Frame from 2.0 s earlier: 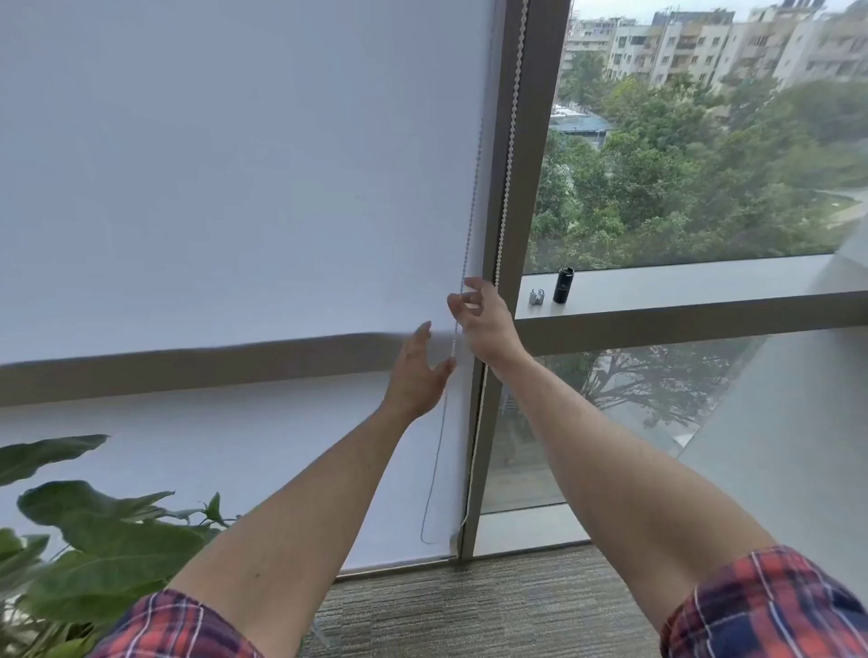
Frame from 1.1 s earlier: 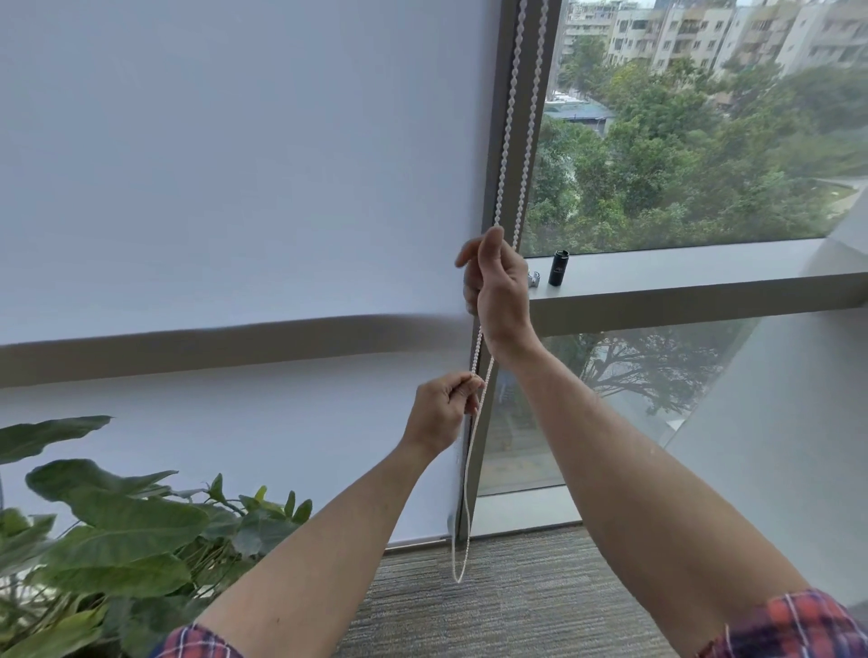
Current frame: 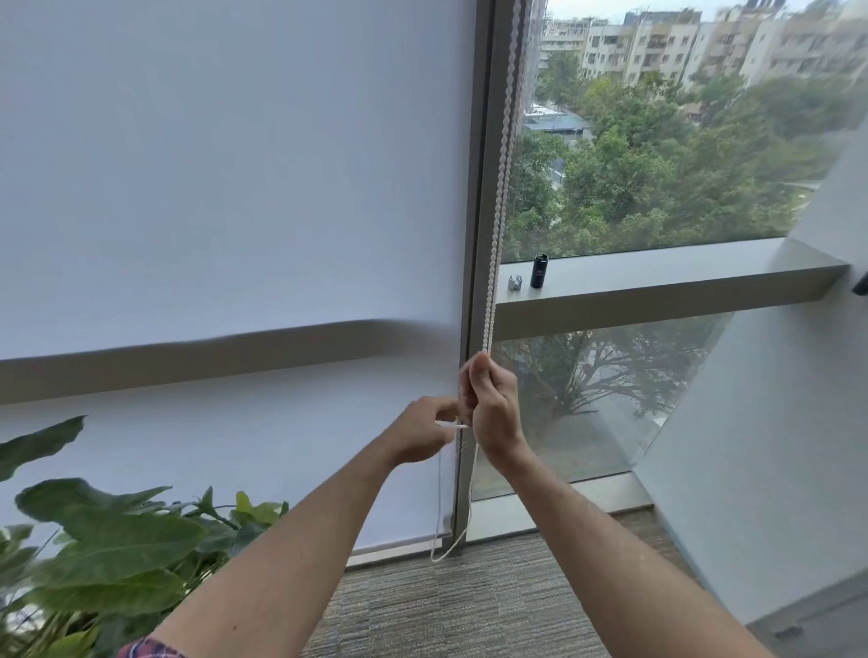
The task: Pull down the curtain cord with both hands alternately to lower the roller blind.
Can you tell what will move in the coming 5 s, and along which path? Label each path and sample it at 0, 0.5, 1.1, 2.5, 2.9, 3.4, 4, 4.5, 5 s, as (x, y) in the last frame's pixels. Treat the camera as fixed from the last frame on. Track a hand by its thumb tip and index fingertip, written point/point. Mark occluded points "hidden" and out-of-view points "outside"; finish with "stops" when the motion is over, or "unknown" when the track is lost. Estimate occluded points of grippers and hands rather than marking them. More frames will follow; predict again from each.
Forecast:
white beaded cord loop: (487, 332) (487, 325) (484, 345) (479, 352) (486, 317) (482, 331) (481, 321) (482, 349) (481, 321)
left hand: (445, 435)/(470, 421) (478, 314)/(508, 333) (477, 363)/(485, 400) (464, 420)/(477, 438) (480, 328)/(508, 338) (481, 344)/(493, 378) (472, 438)/(480, 463) (465, 449)/(486, 460) (473, 334)/(503, 342)
right hand: (476, 350)/(466, 394) (472, 382)/(465, 425) (459, 432)/(457, 451) (474, 395)/(467, 420) (475, 424)/(471, 451) (478, 412)/(453, 432) (481, 333)/(456, 362) (475, 377)/(464, 410) (467, 439)/(459, 472)

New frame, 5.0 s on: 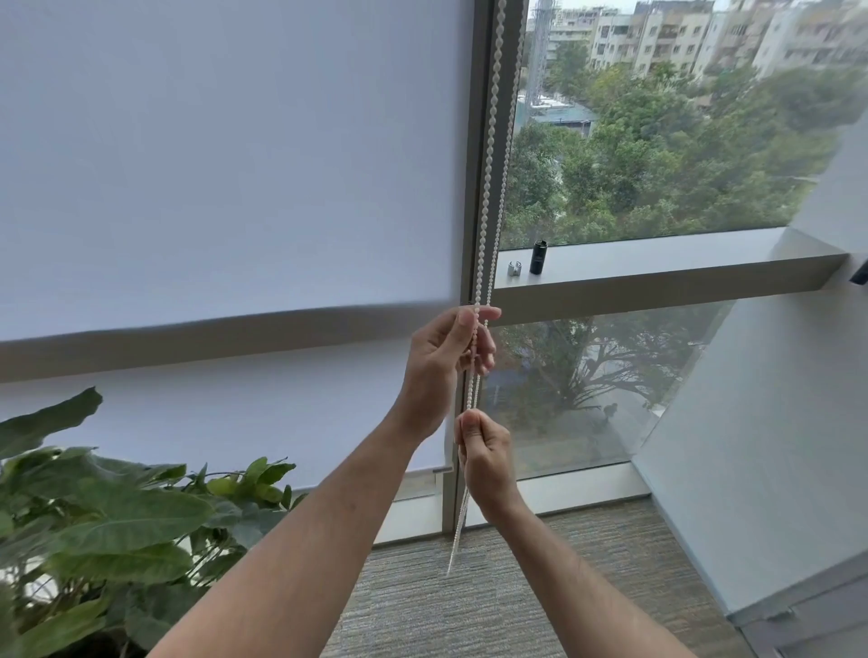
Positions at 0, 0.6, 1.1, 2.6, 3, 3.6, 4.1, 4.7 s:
white roller blind: (228, 241) (227, 246) (227, 239) (232, 226) (236, 222) (228, 217) (224, 204) (234, 201)
left hand: (469, 308)/(498, 317) (473, 323)/(487, 350) (467, 425)/(476, 446) (482, 308)/(497, 343) (479, 364)/(494, 393) (488, 411)/(493, 441) (443, 322)/(477, 333) (477, 293)/(493, 321)
right hand: (464, 413)/(456, 443) (484, 399)/(454, 404) (480, 299)/(447, 311) (466, 415)/(448, 435) (504, 326)/(468, 332) (486, 317)/(471, 351) (465, 377)/(461, 410) (460, 421)/(442, 442)

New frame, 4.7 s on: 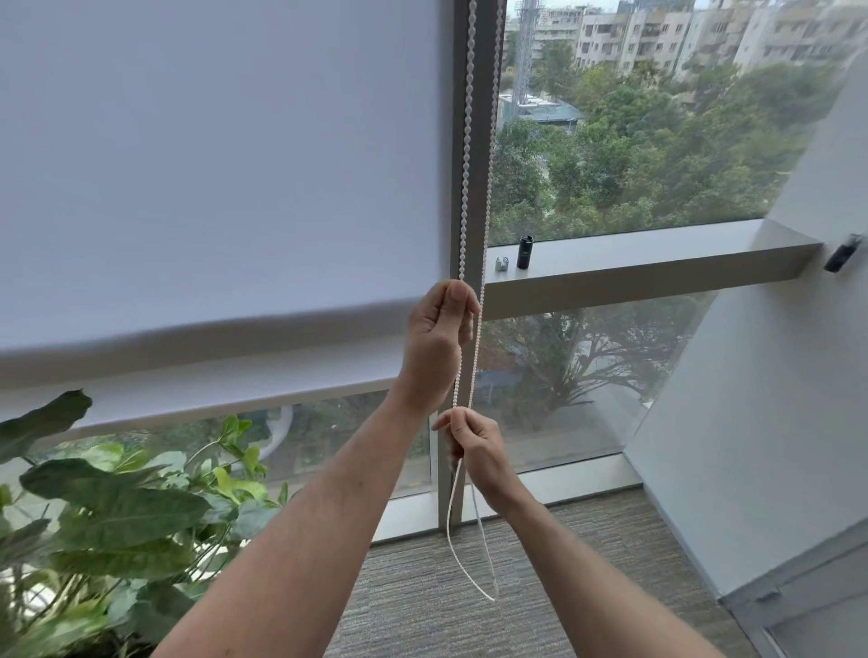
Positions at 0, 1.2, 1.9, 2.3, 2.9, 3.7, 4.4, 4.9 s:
white beaded cord loop: (461, 277) (475, 281) (465, 287) (461, 282) (461, 283) (467, 254) (460, 225) (465, 106)
white roller blind: (224, 201) (222, 189) (212, 167) (208, 155) (196, 138) (185, 78) outside outside
left hand: (462, 285)/(479, 311) (474, 416)/(484, 437) (435, 284)/(460, 277) (459, 228)/(492, 253) (462, 308)/(478, 332) (445, 349)/(460, 374) (451, 12)/(483, 60) (461, 128)/(482, 165)
right hand: (451, 412)/(433, 433) (470, 292)/(453, 321) (456, 350)/(445, 379) (451, 375)/(439, 406) (492, 286)/(447, 299) (463, 288)/(448, 321) (460, 298)/(439, 329) (498, 164)/(439, 200)

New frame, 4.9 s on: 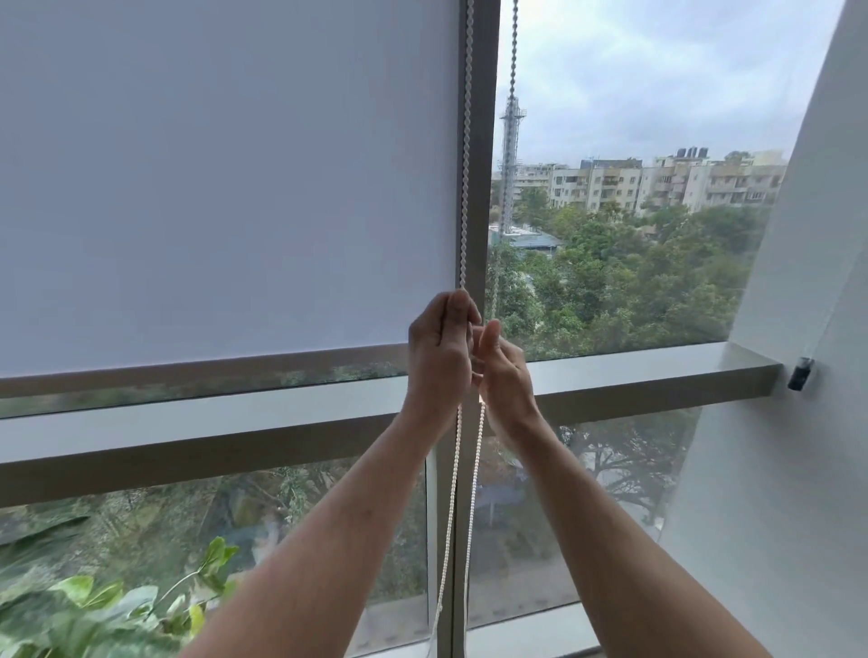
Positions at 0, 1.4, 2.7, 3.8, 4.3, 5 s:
white beaded cord loop: (462, 285) (463, 229) (464, 187) (475, 132) (479, 98) (478, 110)
white roller blind: (228, 187) (179, 33) outside outside outside outside
left hand: (459, 298)/(476, 325) (430, 102)/(462, 128) (461, 258)/(485, 283) outside outside (482, 183)/(507, 221)
right hand: (488, 318)/(442, 343) (453, 282)/(440, 320) (474, 2)/(429, 13) (473, 181)/(450, 219) (527, 83)/(455, 118) outside

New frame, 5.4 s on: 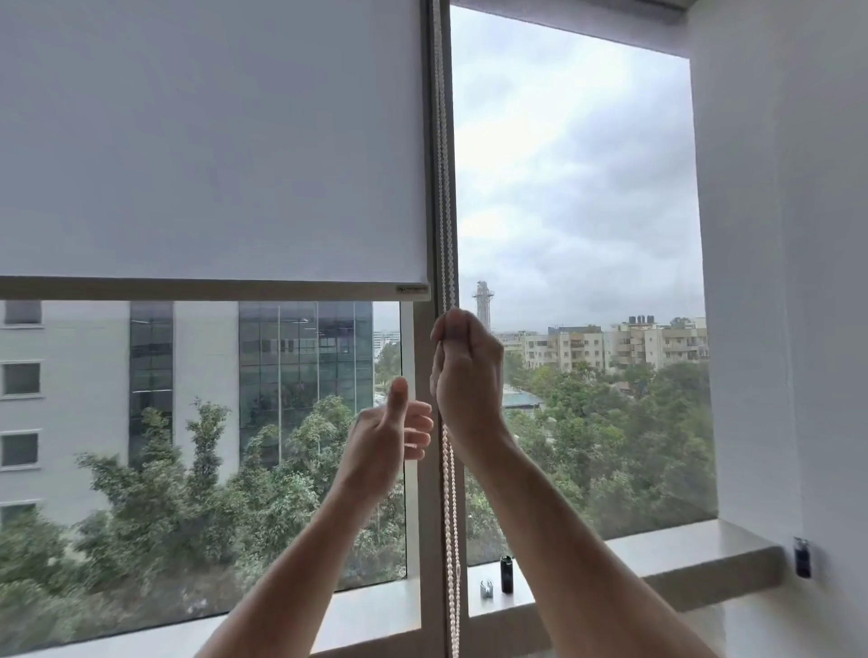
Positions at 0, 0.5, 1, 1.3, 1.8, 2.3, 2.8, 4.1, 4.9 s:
white beaded cord loop: (450, 307) (446, 341) (446, 306) (440, 292) (437, 312) (440, 260) (431, 299) (433, 272) (435, 234)
white roller blind: (212, 149) (214, 124) (196, 93) (183, 78) (160, 49) (163, 9) outside outside outside
left hand: (399, 382)/(435, 418) (434, 201)/(463, 217) (440, 270)/(471, 283) (435, 310)/(468, 330) (436, 350)/(466, 370) (397, 308)/(430, 332) (427, 183)/(462, 183) (428, 297)/(457, 319) (433, 118)/(462, 135)
right hand: (453, 324)/(432, 342) (444, 404)/(426, 437) (488, 361)/(436, 366) (474, 265)/(430, 287) (437, 212)/(410, 216) (438, 283)/(416, 306) (421, 349)/(405, 386) (438, 197)/(415, 165) (434, 279)/(417, 296)

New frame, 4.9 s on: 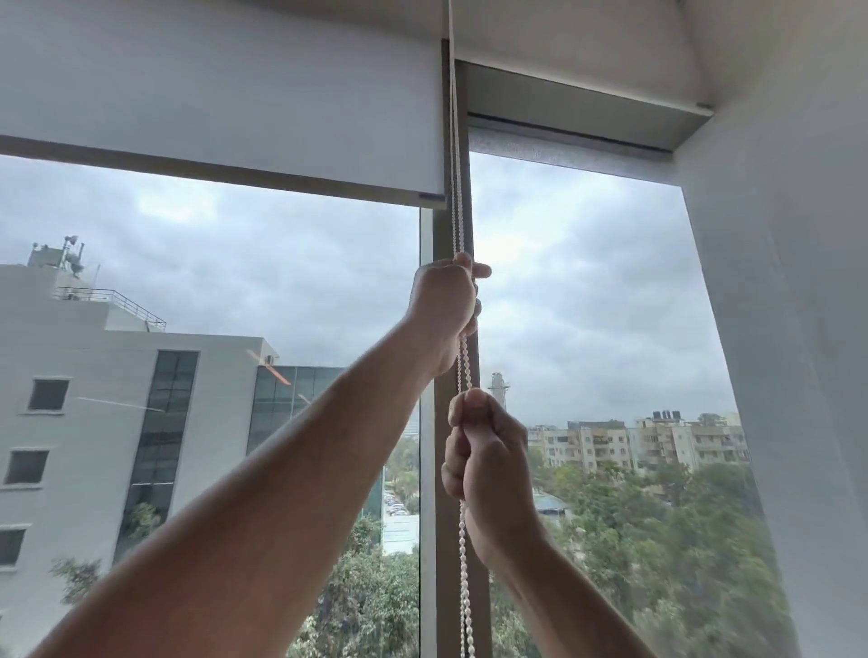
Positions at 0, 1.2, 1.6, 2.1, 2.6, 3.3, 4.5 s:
white beaded cord loop: (464, 364) (464, 351) (461, 309) (456, 358) (454, 312) (468, 350) (465, 265)
white roller blind: (221, 90) (230, 84) (246, 66) (269, 75) (269, 76) (255, 52) outside
left hand: (462, 260)/(489, 275) (462, 371)/(491, 398) (419, 343)/(449, 368) (442, 290)/(476, 280) (439, 331)/(469, 337) (467, 365)/(495, 388) (459, 291)/(487, 292)
right hand: (463, 408)/(447, 430) (471, 276)/(450, 263) (460, 340)/(436, 347) (447, 388)/(424, 416) (502, 314)/(458, 340) (469, 278)/(446, 274) (501, 274)/(460, 303)

